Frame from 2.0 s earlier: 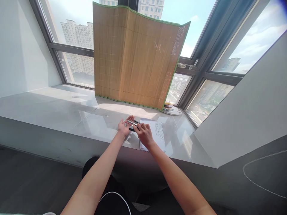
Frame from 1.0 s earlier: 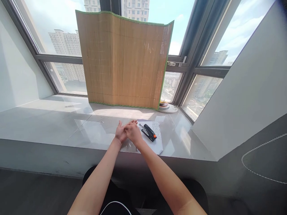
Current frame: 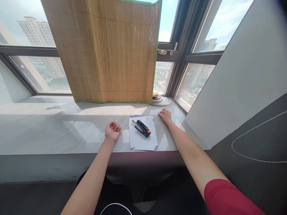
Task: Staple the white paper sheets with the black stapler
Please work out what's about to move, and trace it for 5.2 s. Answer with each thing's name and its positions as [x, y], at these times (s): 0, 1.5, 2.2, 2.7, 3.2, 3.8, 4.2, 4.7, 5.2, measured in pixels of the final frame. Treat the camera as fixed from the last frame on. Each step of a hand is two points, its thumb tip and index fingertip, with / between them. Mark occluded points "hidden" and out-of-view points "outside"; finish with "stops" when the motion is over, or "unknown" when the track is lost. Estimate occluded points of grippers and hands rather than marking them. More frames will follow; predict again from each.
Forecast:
left hand: [114, 123]/[113, 124] [127, 126]/[127, 125] [127, 124]/[127, 124] [127, 125]/[127, 124] [127, 125]/[129, 124] [127, 126]/[130, 125] [128, 128]/[129, 127] [129, 128]/[132, 127] [131, 130]/[129, 124]
right hand: [160, 114]/[162, 110] [138, 134]/[138, 127] [141, 131]/[139, 125] [141, 131]/[139, 126] [141, 131]/[139, 126] [141, 131]/[139, 126] [141, 131]/[139, 126] [142, 130]/[140, 124] [143, 129]/[141, 125]

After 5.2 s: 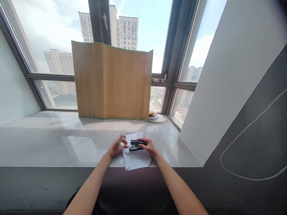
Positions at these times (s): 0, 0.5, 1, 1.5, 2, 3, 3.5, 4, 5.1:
black stapler: [138, 145] [137, 142] [157, 146] [155, 146] [154, 147] [153, 147] [153, 147] [153, 148] [157, 143]
left hand: [127, 144]/[127, 139] [128, 145]/[126, 143] [129, 146]/[130, 145] [129, 147]/[130, 146] [129, 146]/[130, 146] [144, 163]/[150, 155] [144, 163]/[150, 155] [144, 163]/[150, 155] [144, 161]/[149, 149]
right hand: [139, 144]/[137, 140] [139, 142]/[138, 138] [159, 145]/[157, 142] [155, 146]/[152, 141] [155, 145]/[151, 142] [156, 146]/[150, 143] [156, 147]/[149, 144] [156, 148]/[149, 144] [157, 144]/[158, 140]

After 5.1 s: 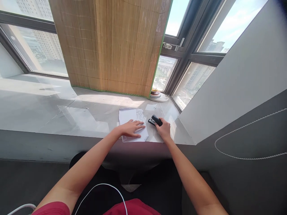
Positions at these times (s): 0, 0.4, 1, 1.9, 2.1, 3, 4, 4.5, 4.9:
black stapler: [156, 121] [133, 117] [152, 119] [133, 120] stops
white paper sheets: [133, 125] [131, 125] [150, 127] [147, 123] [134, 122] [115, 123] [131, 125] stops
left hand: [142, 137]/[147, 126] [103, 114]/[104, 111] [92, 114]/[87, 109] [91, 114]/[86, 109] [91, 114]/[85, 109] [90, 114]/[86, 111] [90, 114]/[85, 112] [90, 114]/[85, 111] [85, 113]/[86, 113]
right hand: [156, 122]/[157, 119] [136, 121]/[136, 119] [153, 118]/[155, 118] [148, 112]/[150, 107] [136, 110]/[136, 107] [116, 110]/[118, 106] [132, 111]/[137, 107] [140, 106]/[140, 105] [129, 123]/[133, 119]

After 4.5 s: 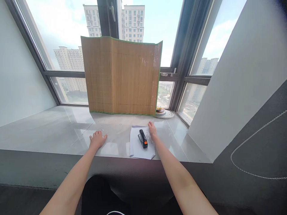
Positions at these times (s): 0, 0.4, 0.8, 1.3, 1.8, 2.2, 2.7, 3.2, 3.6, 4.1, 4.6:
left hand: [106, 135]/[101, 132] [102, 134]/[102, 134] [109, 134]/[110, 135] [139, 143]/[138, 137] [138, 142]/[138, 136] [138, 143]/[137, 139] [133, 133]/[135, 132] [132, 132]/[133, 129] [132, 132]/[134, 130] [131, 131]/[133, 131] [114, 140]/[119, 134]
right hand: [149, 124]/[148, 123] [140, 141]/[144, 137] [146, 137]/[144, 133] [149, 134]/[149, 133] [151, 145]/[150, 135] [152, 145]/[152, 135] [151, 145]/[152, 135] [151, 144]/[152, 135] [152, 144]/[152, 135] [150, 143]/[153, 134] [145, 141]/[143, 136]

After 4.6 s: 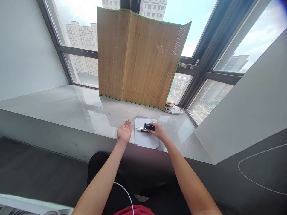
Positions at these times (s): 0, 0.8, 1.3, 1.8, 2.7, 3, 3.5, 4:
black stapler: [148, 128] [137, 134] [139, 133] [145, 128] [147, 130] stops
small strip of staples: hidden hidden [124, 131] [126, 132] hidden hidden [163, 117] hidden
right hand: [150, 130]/[148, 125] [139, 138]/[132, 136] [141, 137]/[134, 135] [145, 129]/[146, 127] [128, 133]/[125, 131] [128, 133]/[126, 130] [164, 118]/[164, 115] unknown

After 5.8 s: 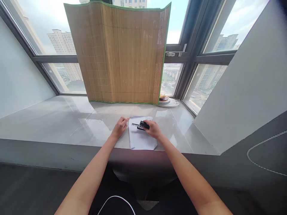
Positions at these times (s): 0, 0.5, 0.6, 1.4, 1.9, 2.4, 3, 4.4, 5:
black stapler: [143, 126] [144, 126] [145, 126] [145, 126] [146, 125] [143, 128] [155, 124] [161, 127] [163, 128]
small strip of staples: [128, 119] [136, 124] [137, 124] hidden hidden hidden hidden hidden hidden
left hand: [126, 124]/[126, 119] [137, 125]/[134, 123] [139, 126]/[136, 124] [139, 127]/[138, 125] [137, 125]/[137, 125] [140, 130]/[140, 124] [139, 127]/[140, 125] [152, 139]/[158, 134] [151, 136]/[158, 132]
right hand: [144, 128]/[142, 123] [144, 127]/[143, 122] [144, 127]/[143, 122] [145, 127]/[144, 123] [147, 125]/[145, 122] [142, 129]/[140, 125] [152, 124]/[151, 119] [163, 128]/[159, 122] [166, 129]/[160, 124]

